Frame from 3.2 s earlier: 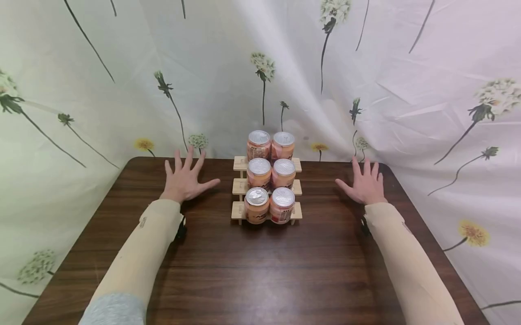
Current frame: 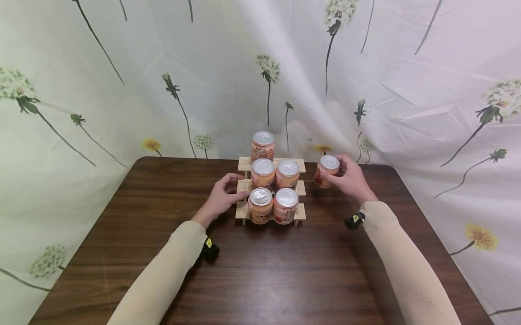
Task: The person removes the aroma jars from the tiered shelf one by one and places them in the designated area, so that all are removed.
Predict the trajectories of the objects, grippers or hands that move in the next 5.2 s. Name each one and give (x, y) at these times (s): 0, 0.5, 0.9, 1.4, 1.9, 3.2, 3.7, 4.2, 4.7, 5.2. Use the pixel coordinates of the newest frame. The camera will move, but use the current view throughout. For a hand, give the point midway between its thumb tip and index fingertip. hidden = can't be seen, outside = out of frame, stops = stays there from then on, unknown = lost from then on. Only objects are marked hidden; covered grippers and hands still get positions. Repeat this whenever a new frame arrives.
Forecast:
orange can with silver top: (326, 171) (319, 180) stops
orange can with silver top: (263, 145) (263, 145) (263, 145) (263, 145) (263, 145) (263, 145) (274, 141) (305, 140) (328, 149) (344, 158)
right hand: (315, 166) (309, 176) (308, 176) (312, 154) (278, 142) (250, 143) (261, 140) (293, 135) (317, 143) (335, 152)

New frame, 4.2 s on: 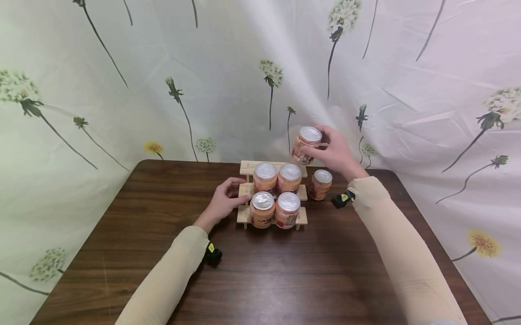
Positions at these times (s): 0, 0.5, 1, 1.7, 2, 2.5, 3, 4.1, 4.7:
orange can with silver top: (307, 144) (330, 153) (346, 163) (346, 182) stops
right hand: (295, 139) (319, 148) (336, 157) (337, 177) (335, 181) (334, 182) (340, 170) (280, 175) (279, 176)

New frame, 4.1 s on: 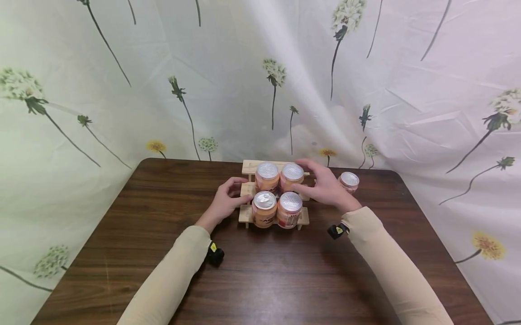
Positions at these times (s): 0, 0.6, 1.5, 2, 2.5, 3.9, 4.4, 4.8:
orange can with silver top: (292, 177) (295, 178) (323, 180) (331, 189) (330, 200) (328, 205) stops
right hand: (282, 175) (281, 176) (312, 173) (321, 183) (319, 195) (317, 200) (327, 179) (300, 175)

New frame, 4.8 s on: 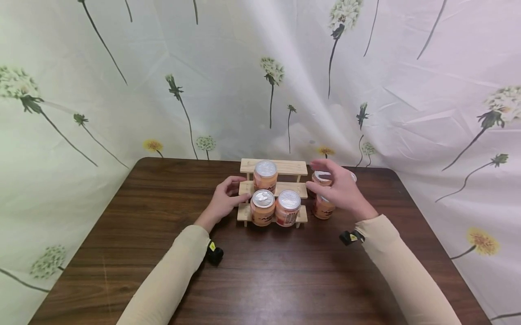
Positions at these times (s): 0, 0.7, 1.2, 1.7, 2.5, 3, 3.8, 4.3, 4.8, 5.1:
orange can with silver top: (265, 175) (265, 175) (266, 175) (269, 175) (303, 164) (331, 169) (362, 184) (363, 195) (353, 203) (351, 204)
right hand: (298, 173) (258, 170) (252, 175) (255, 174) (291, 159) (320, 163) (352, 179) (352, 191) (342, 199) (340, 200)

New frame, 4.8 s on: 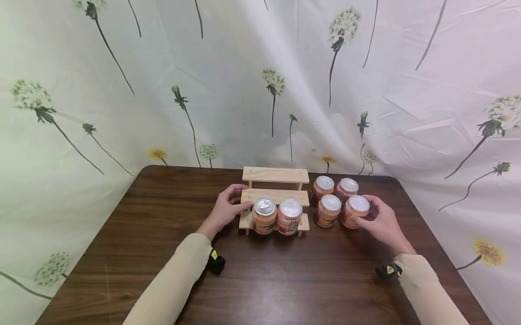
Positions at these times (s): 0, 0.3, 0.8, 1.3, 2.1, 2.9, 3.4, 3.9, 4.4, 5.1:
orange can with silver top: (289, 217) (289, 217) (289, 217) (289, 217) (289, 217) (290, 216) (301, 218) (318, 222) (330, 230) (331, 234)
right hand: (345, 207) (343, 208) (343, 207) (344, 192) (286, 208) (276, 212) (287, 215) (305, 219) (317, 226) (319, 229)

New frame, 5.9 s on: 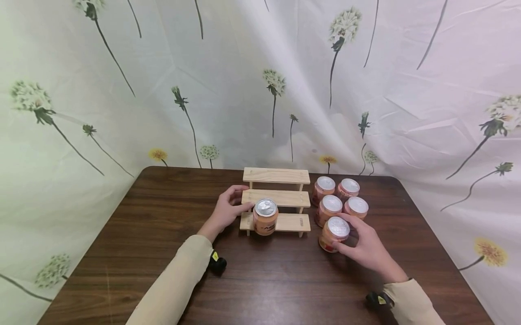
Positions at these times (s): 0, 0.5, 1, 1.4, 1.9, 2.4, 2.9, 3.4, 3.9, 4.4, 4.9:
orange can with pull-tab top: (265, 217) (265, 217) (265, 217) (265, 217) (266, 216) (272, 221) (313, 221) (356, 214) (378, 222) (370, 234) (363, 238)
right hand: (323, 229) (327, 223) (289, 215) (265, 215) (253, 212) (259, 218) (300, 217) (344, 211) (367, 219) (360, 230) (353, 234)

